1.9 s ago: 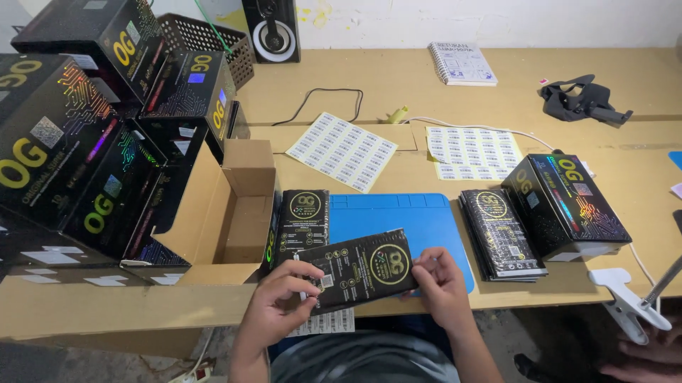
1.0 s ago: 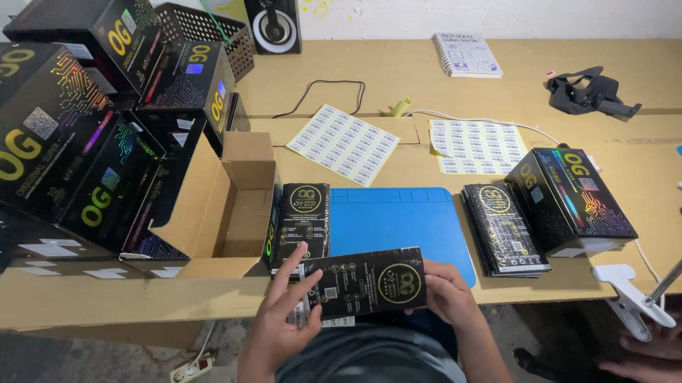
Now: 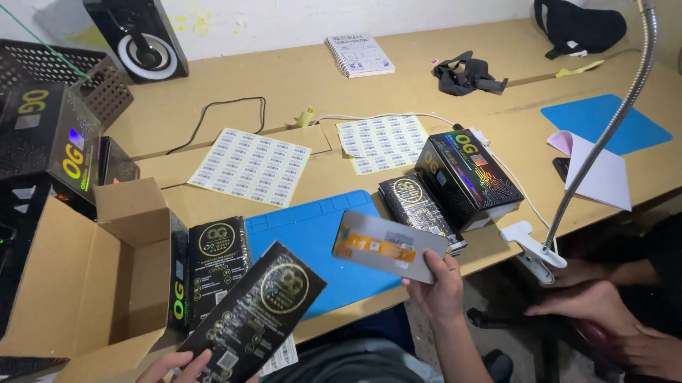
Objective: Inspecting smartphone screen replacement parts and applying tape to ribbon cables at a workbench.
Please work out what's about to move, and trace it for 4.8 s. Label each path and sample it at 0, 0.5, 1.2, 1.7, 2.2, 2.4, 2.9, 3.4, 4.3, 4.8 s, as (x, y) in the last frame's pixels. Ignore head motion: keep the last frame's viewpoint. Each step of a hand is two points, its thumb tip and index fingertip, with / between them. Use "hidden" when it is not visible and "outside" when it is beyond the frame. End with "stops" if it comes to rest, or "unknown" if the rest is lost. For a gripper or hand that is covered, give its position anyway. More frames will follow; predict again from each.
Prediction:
black and gold OG screen sleeve: (295, 302) (284, 271) (298, 276) stops
phone screen with orange ribbon cable: (389, 247) (394, 234) (383, 275) (376, 313) (374, 311) (375, 311) (373, 312) (370, 304) stops
right hand: (426, 254)/(412, 246) (425, 255)/(418, 241) (420, 265)/(411, 276) (400, 272)/(409, 289) (398, 268)/(402, 286) (398, 268)/(403, 287) (394, 271)/(396, 288) (389, 269)/(383, 285) (391, 267)/(391, 284) (390, 270)/(394, 288)

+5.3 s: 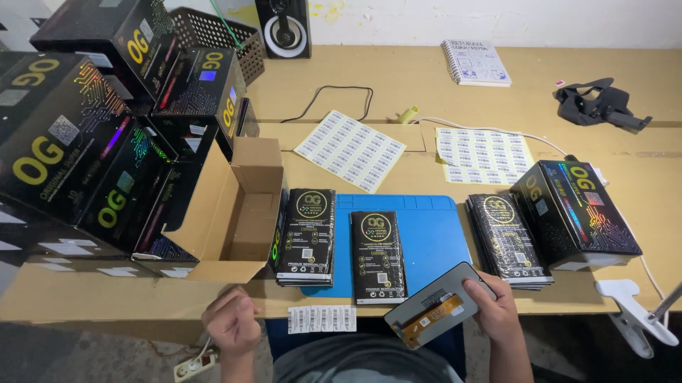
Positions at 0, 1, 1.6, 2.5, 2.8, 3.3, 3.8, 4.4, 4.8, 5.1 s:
phone screen with orange ribbon cable: (439, 305) (439, 303) (438, 311) (439, 315) (447, 311) (414, 294) (410, 270) (375, 234) stops
left hand: (246, 299)/(261, 313) (242, 303)/(257, 315) (241, 303)/(258, 318) (239, 303)/(257, 317) (283, 335)/(294, 348) (402, 345)/(403, 294) (400, 324)/(397, 265) (388, 287)/(378, 236) (386, 292)/(376, 233) (385, 292)/(375, 232)
right hand: (466, 283)/(466, 302) (466, 280)/(458, 293) (466, 287)/(468, 306) (468, 286)/(463, 303) (477, 277)/(479, 297) (430, 251)/(442, 273) (468, 239)/(440, 250) (430, 326)/(403, 299) (427, 320)/(397, 300) (424, 321)/(397, 301)

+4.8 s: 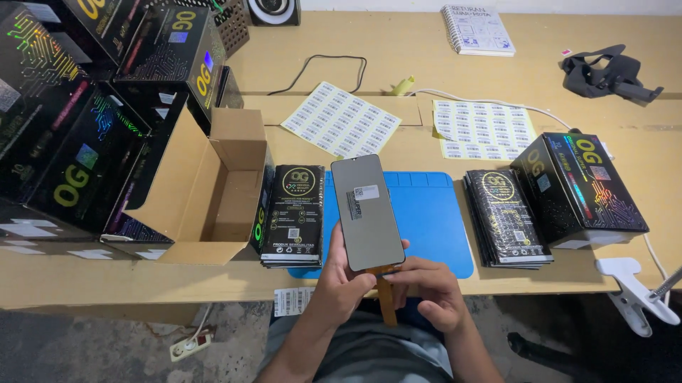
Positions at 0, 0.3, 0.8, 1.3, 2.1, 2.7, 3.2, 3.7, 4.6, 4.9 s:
phone screen with orange ribbon cable: (368, 213) (365, 213) (365, 216) (361, 213) (367, 216) (381, 223) (383, 231) (383, 233) stops
left hand: (375, 272)/(365, 209) (374, 273)/(364, 209) (373, 272)/(363, 211) (369, 263)/(353, 209) (370, 262)/(363, 213) (377, 269)/(365, 220) (382, 296)/(365, 231) (388, 297)/(359, 234) (389, 288)/(366, 234) (387, 288)/(363, 235)
right hand: (419, 301)/(388, 281) (415, 303)/(387, 281) (415, 315)/(384, 294) (411, 355)/(382, 336) (414, 382)/(410, 368) (422, 353)/(420, 340) (410, 304)/(410, 283) (410, 297)/(409, 278) (416, 298)/(409, 291) (419, 298)/(410, 294)

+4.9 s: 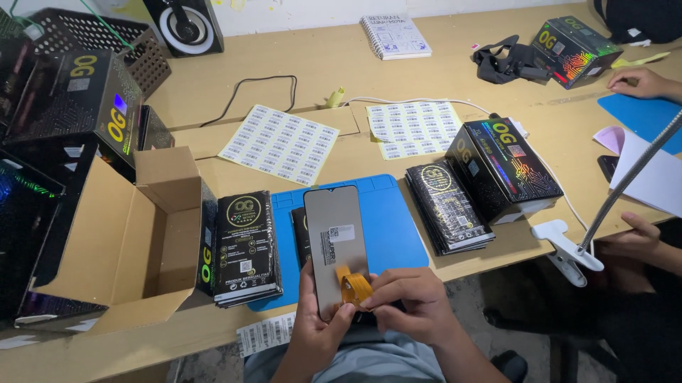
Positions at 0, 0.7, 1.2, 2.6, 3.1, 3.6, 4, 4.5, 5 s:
phone screen with orange ribbon cable: (337, 251) (336, 251) (334, 250) (329, 244) (328, 246) (328, 246) (329, 247) (323, 244) (322, 244)
left hand: (349, 302)/(317, 254) (349, 302)/(318, 252) (346, 300)/(317, 252) (346, 297)/(320, 249) (344, 297)/(320, 250) (344, 298)/(313, 255) (344, 298)/(323, 255) (341, 288)/(316, 249) (342, 288)/(316, 252)
right hand: (374, 308)/(366, 306) (375, 310)/(364, 304) (365, 317)/(360, 308) (360, 297)/(353, 295) (374, 293)/(364, 276) (362, 291)/(371, 232) (358, 290)/(361, 237) (335, 302)/(352, 236) (339, 302)/(352, 236)

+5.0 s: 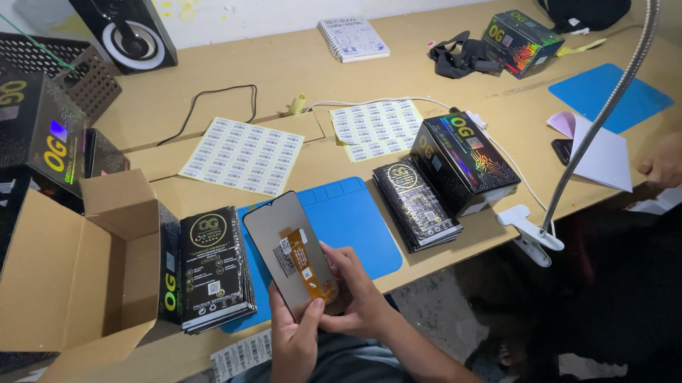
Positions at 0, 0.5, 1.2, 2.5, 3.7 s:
phone screen with orange ribbon cable: (292, 255) (287, 255) (279, 258) (288, 256) (309, 255)
left hand: (316, 297)/(288, 263) (312, 300)/(285, 264) (304, 303)/(265, 271) (312, 299)/(282, 263) (327, 303)/(298, 254)
right hand: (313, 313)/(320, 244) (319, 310)/(320, 247) (329, 300)/(318, 257) (317, 319)/(322, 252) (353, 306)/(349, 305)

